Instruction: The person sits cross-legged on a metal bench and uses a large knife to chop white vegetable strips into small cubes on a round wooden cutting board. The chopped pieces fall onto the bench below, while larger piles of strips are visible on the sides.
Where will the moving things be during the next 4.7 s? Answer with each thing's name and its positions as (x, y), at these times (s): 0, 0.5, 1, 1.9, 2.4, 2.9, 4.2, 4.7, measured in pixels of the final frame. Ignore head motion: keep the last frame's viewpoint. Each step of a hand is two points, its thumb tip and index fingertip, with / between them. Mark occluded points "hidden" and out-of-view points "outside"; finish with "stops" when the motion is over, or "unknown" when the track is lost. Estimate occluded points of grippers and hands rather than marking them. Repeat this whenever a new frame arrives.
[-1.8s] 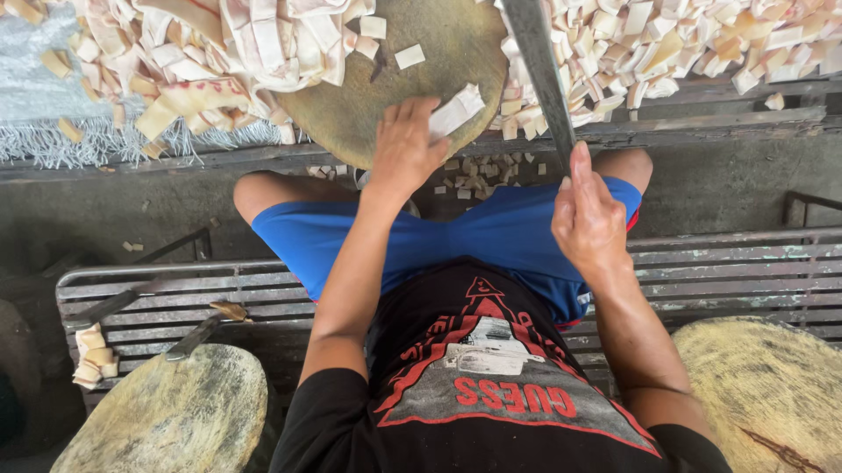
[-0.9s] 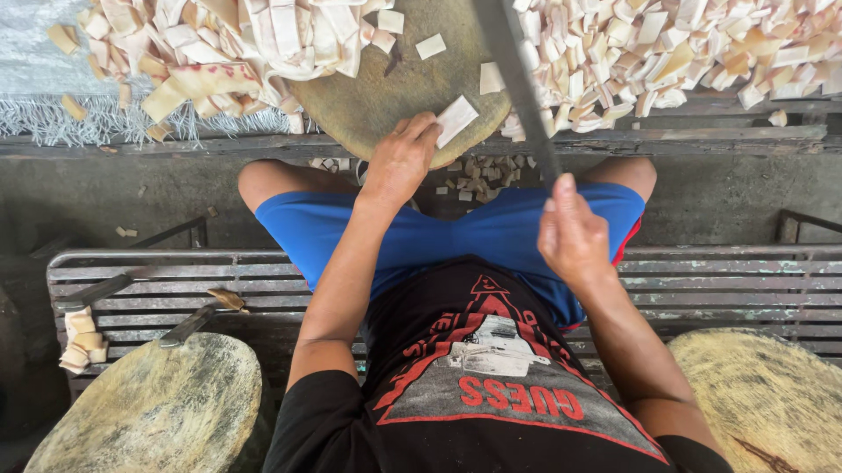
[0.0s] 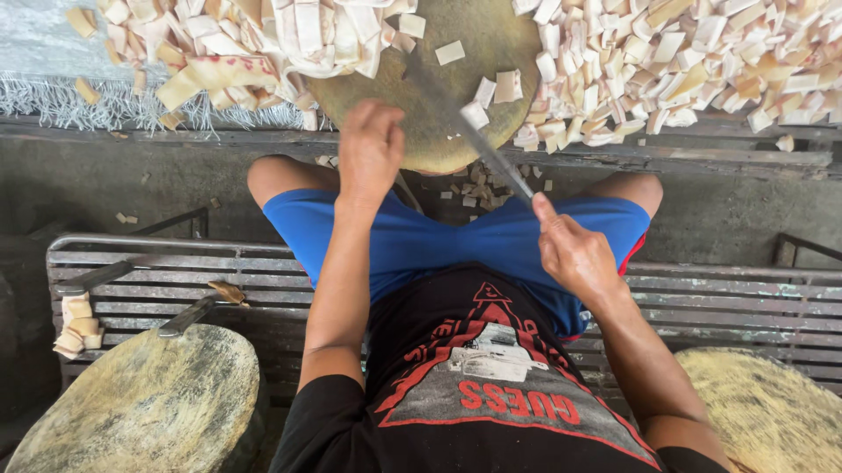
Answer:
large knife: (484, 147) (575, 46) (597, 76) (568, 111) (567, 112) (504, 135) (460, 168) (556, 83)
white strip: hidden hidden hidden (476, 131) (469, 136) (465, 138) (454, 143) hidden
left hand: (394, 126)/(398, 113) (358, 36)/outside unknown
right hand: (547, 229)/(539, 191) (594, 139)/(603, 94) (605, 158)/(619, 117) (578, 213)/(596, 178) (570, 212)/(586, 174) (548, 218)/(548, 180) (534, 238)/(528, 200) (585, 175)/(593, 134)

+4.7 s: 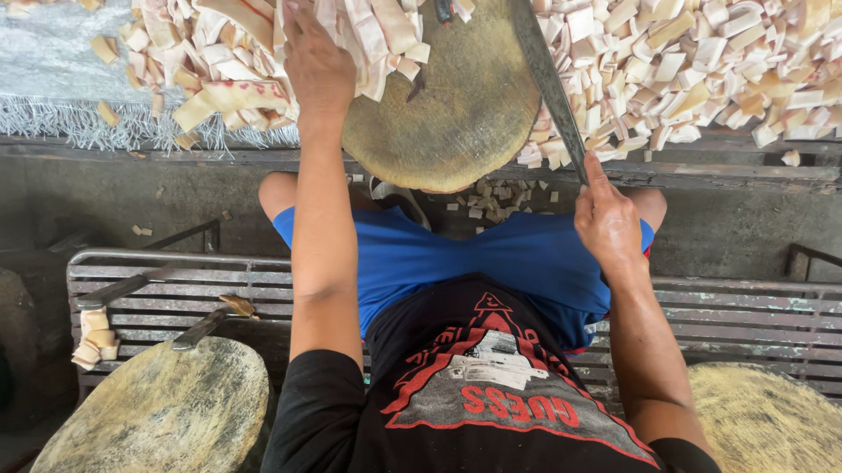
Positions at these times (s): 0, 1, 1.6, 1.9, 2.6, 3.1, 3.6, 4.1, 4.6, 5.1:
large knife: (556, 102) (577, 132) (538, 126) (536, 124) (557, 123) (539, 127) (504, 138) (475, 183) (540, 108) (570, 128)
white strip: hidden (489, 134) (485, 140) (489, 139) (472, 145) (464, 148) (461, 149) (467, 152) hidden hidden
white strip: hidden hidden hidden hidden hidden hidden hidden hidden (391, 7) (472, 143)
left hand: (330, 49)/(301, 8) (469, 160)/(467, 124) (460, 164)/(469, 134) (469, 164)/(471, 133) (454, 168)/(454, 148) (454, 168)/(452, 148) (453, 168)/(445, 147) (381, 79)/(355, 46) (388, 7)/outside (451, 151)/(458, 138)
right hand: (586, 192)/(593, 152) (587, 216)/(608, 173) (575, 216)/(582, 174) (568, 218)/(576, 177) (571, 217)/(585, 184) (552, 227)/(561, 191) (541, 235)/(545, 200) (542, 255)/(537, 217) (576, 197)/(580, 156) (586, 214)/(602, 173)

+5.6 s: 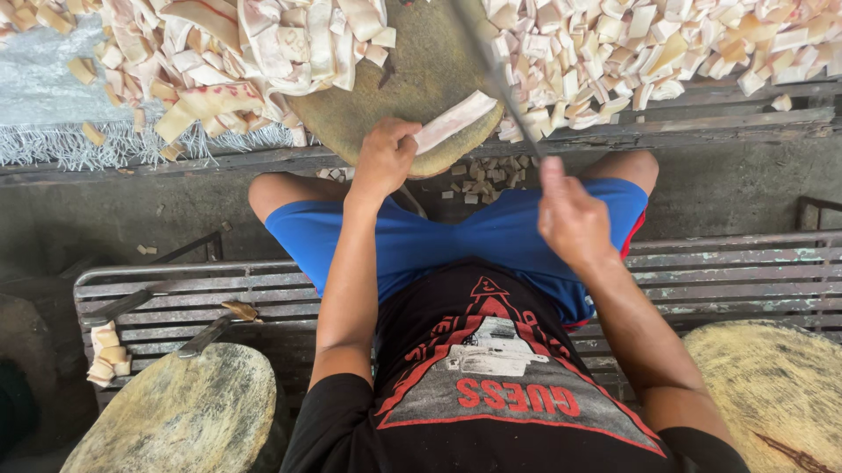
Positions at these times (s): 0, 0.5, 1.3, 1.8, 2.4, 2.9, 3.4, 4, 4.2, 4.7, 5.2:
large knife: (509, 100) (470, 114) (463, 126) (452, 127) (465, 114) (506, 87) (529, 87) (523, 100) (570, 78) (552, 85) (527, 91)
white strip: (449, 124) (439, 127) (436, 133) (429, 135) (435, 124) hidden hidden hidden hidden hidden hidden
white strip: hidden hidden hidden hidden (354, 18) (357, 2) outside (464, 91) (465, 106) (453, 120) (439, 127)
left hand: (412, 143)/(416, 128) (414, 165)/(412, 133) (421, 162)/(417, 139) (423, 158)/(417, 142) (402, 149)/(390, 132) (382, 21)/outside (375, 2)/outside (458, 113)/(456, 86) (457, 126)/(457, 100) (432, 132)/(441, 102) (410, 140)/(414, 127)
right hand: (554, 193)/(556, 153) (532, 202)/(527, 159) (523, 206)/(516, 167) (518, 208)/(508, 168) (520, 208)/(515, 167) (549, 179)/(548, 139) (566, 168)/(568, 126) (555, 186)/(564, 142) (575, 181)/(594, 145) (558, 187)/(574, 149) (542, 194)/(551, 156)

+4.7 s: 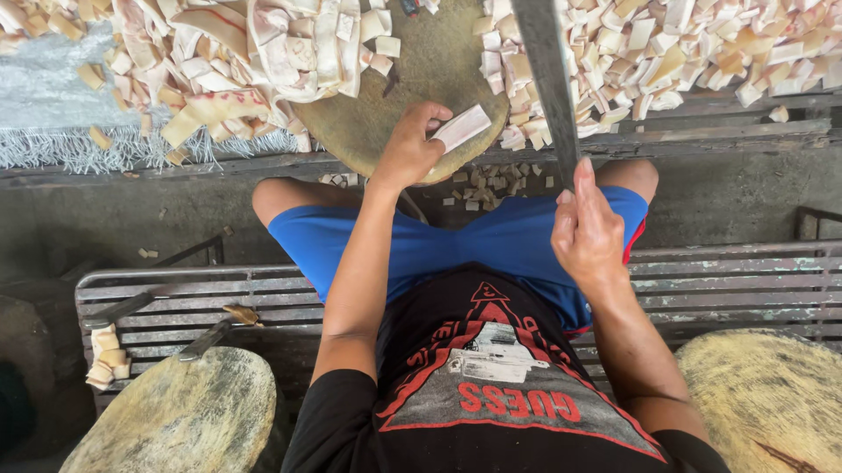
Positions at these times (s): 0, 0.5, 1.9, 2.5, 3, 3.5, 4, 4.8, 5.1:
large knife: (556, 99) (531, 104) (471, 131) (501, 83) (539, 103) (571, 95) (517, 105) (520, 110) (470, 126)
white strip: (458, 130) (444, 137) (434, 143) hidden hidden hidden hidden hidden hidden
wide white strip: hidden hidden hidden (260, 38) (443, 91) (456, 129) (452, 138) (445, 141) (442, 143)
left hand: (436, 141)/(446, 112) (415, 149)/(418, 136) (382, 132)/(376, 121) (277, 57)/(260, 44) (416, 108)/(417, 88) (438, 166)/(426, 133) (425, 175)/(430, 151) (425, 168)/(434, 149) (427, 165)/(432, 153)
right hand: (561, 198)/(577, 162) (545, 205)/(554, 168) (525, 222)/(521, 183) (555, 168)/(550, 129) (561, 185)/(573, 145) (572, 194)/(585, 158) (548, 205)/(553, 165) (545, 207)/(551, 169) (529, 213)/(523, 171)

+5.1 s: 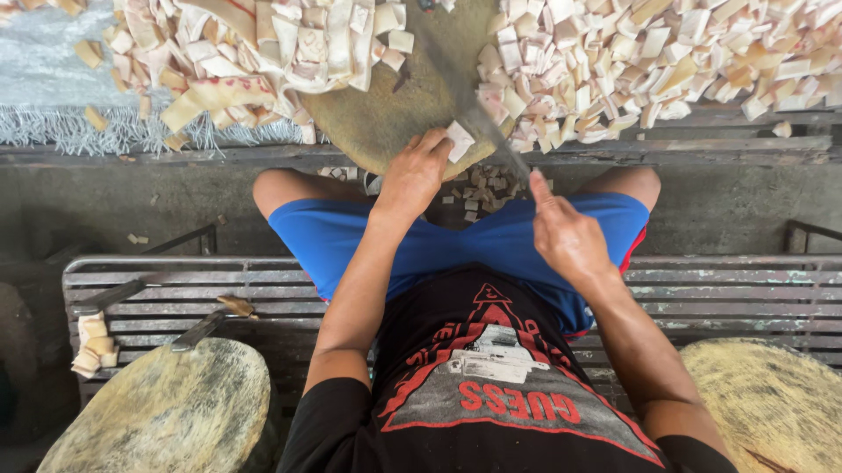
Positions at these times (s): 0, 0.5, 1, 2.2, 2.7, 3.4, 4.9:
large knife: (487, 125) (481, 123) (510, 104) (563, 105) (474, 153) (443, 191) (472, 144)
curled white strip: hidden hidden hidden (406, 10) (392, 127) (348, 144) (385, 165)
long tan and white strip: hidden hidden hidden (453, 51) (469, 101) (433, 122) (433, 122)
left hand: (440, 162)/(445, 150) (417, 148)/(421, 133) (367, 85)/(335, 33) (419, 50)/(408, 25) (411, 147)/(383, 116) (375, 157)/(340, 155) (386, 163)/(380, 153)
right hand: (540, 214)/(538, 173) (533, 219)/(532, 179) (556, 191)/(556, 153) (582, 190)/(593, 144) (524, 229)/(521, 189) (512, 267)/(500, 228) (516, 221)/(517, 184)

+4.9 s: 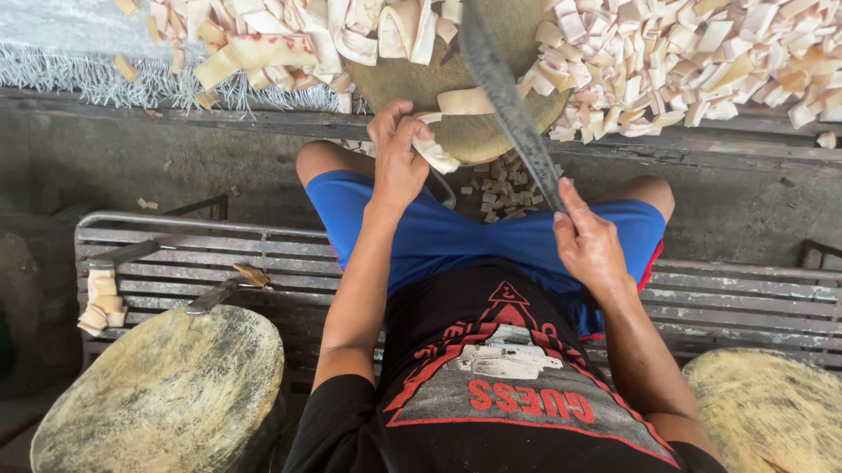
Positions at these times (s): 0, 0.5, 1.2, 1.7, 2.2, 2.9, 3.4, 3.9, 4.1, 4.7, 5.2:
large knife: (524, 134) (474, 146) (596, 116) (612, 103) (608, 94) (527, 109) (528, 110) (524, 112) (580, 108) (519, 157) outside
curled white strip: (432, 148) (402, 125) hidden hidden hidden hidden hidden hidden hidden hidden hidden
long tan and white strip: (476, 101) (476, 101) (512, 101) (520, 121) (510, 123) (504, 122) (499, 123) (495, 123) (496, 120) (497, 113) hidden
left hand: (432, 147)/(429, 136) (411, 117)/(404, 105) (489, 124)/(496, 83) (487, 150)/(510, 117) (479, 153)/(485, 120) (486, 145)/(487, 114) (492, 141)/(490, 108) (483, 146)/(477, 130) (483, 145)/(477, 128) (391, 63)/(380, 37) (441, 57)/(425, 29)
right hand: (560, 217)/(567, 179) (542, 225)/(530, 186) (609, 202)/(623, 163) (622, 203)/(648, 162) (611, 194)/(633, 154) (576, 207)/(579, 163) (574, 203)/(576, 159) (571, 207)/(571, 163) (586, 210)/(602, 169) (584, 230)/(579, 195) (779, 20)/outside

